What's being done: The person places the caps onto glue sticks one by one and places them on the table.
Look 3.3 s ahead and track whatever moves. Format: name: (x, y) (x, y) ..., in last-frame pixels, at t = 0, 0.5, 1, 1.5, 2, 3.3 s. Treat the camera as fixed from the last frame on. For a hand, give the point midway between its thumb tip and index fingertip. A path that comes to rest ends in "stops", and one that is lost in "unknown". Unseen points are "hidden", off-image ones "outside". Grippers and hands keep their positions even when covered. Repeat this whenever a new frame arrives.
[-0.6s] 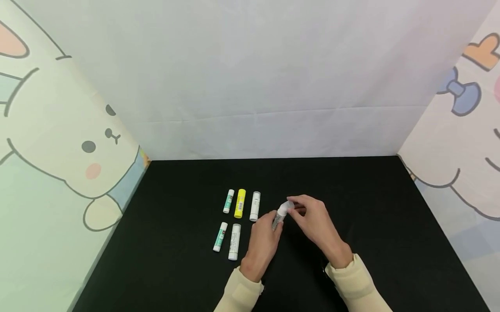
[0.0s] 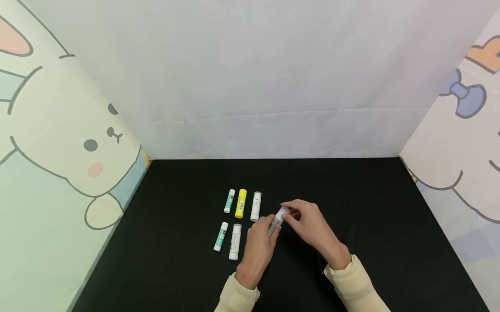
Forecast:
white glue stick: (276, 222) (273, 224) (271, 225) (270, 227) (265, 228) (254, 235)
clear plastic glue stick cap: (284, 211) (278, 215) (276, 217) (275, 217) (269, 217) (254, 226)
left hand: (280, 226) (277, 230) (275, 233) (273, 232) (268, 236) (255, 247)
right hand: (283, 213) (280, 215) (277, 217) (275, 219) (268, 220) (253, 229)

